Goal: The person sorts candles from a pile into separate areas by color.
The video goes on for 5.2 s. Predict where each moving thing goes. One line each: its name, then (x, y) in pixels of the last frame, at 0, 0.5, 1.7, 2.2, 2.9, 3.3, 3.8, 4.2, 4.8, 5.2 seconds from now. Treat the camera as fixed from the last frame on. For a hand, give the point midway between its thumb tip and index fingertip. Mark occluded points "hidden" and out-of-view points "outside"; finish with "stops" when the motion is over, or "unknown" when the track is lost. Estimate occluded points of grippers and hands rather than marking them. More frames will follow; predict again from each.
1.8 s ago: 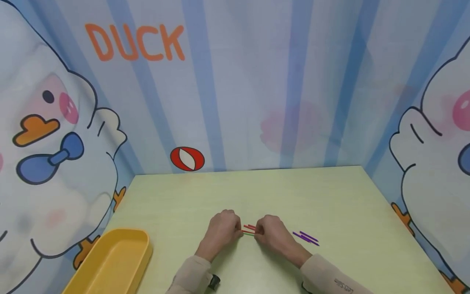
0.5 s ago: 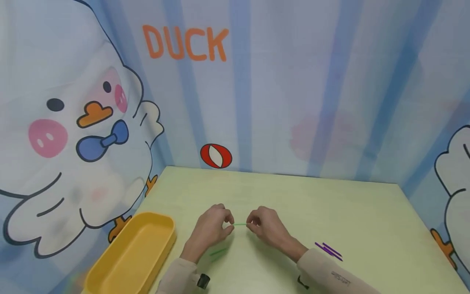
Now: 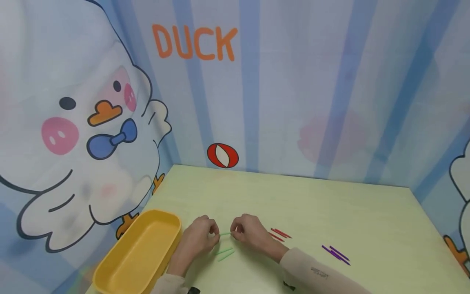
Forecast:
green candle: (225, 234) (222, 241) (225, 248) hidden hidden hidden hidden hidden hidden hidden
red candle: (277, 238) (277, 238) (277, 238) (277, 239) (276, 241) (276, 242) (282, 223) stops
left hand: (219, 229) (214, 238) (218, 235) (254, 227) (268, 233) (269, 232) (274, 215) stops
right hand: (232, 226) (228, 232) (230, 232) (260, 226) (282, 238) (282, 238) (284, 220) stops

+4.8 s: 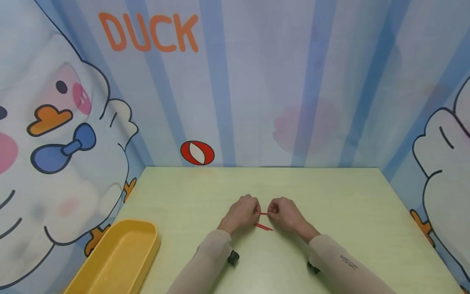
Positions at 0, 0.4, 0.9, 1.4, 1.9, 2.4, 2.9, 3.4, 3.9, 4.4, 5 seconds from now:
red candle: (265, 227) (265, 227) (265, 227) (265, 227) (261, 226) (259, 226) (261, 214) (264, 208) (263, 212) stops
left hand: (255, 208) (255, 206) (251, 213) (250, 218) (250, 219) (251, 219) (252, 208) (255, 202) (253, 203) (252, 206) (252, 220)
right hand: (266, 209) (266, 208) (266, 217) (265, 223) (265, 224) (263, 223) (265, 211) (268, 205) (267, 208) (266, 213) (267, 225)

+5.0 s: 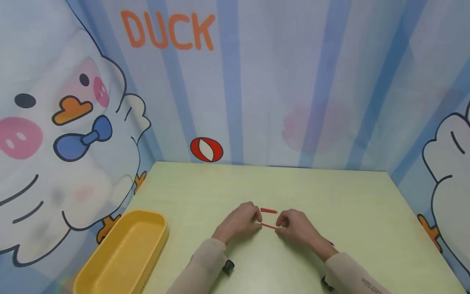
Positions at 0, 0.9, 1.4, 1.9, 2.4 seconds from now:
red candle: (269, 225) (268, 210) (268, 205) (269, 208) (269, 209)
left hand: (258, 218) (258, 205) stops
right hand: (273, 223) (273, 207) stops

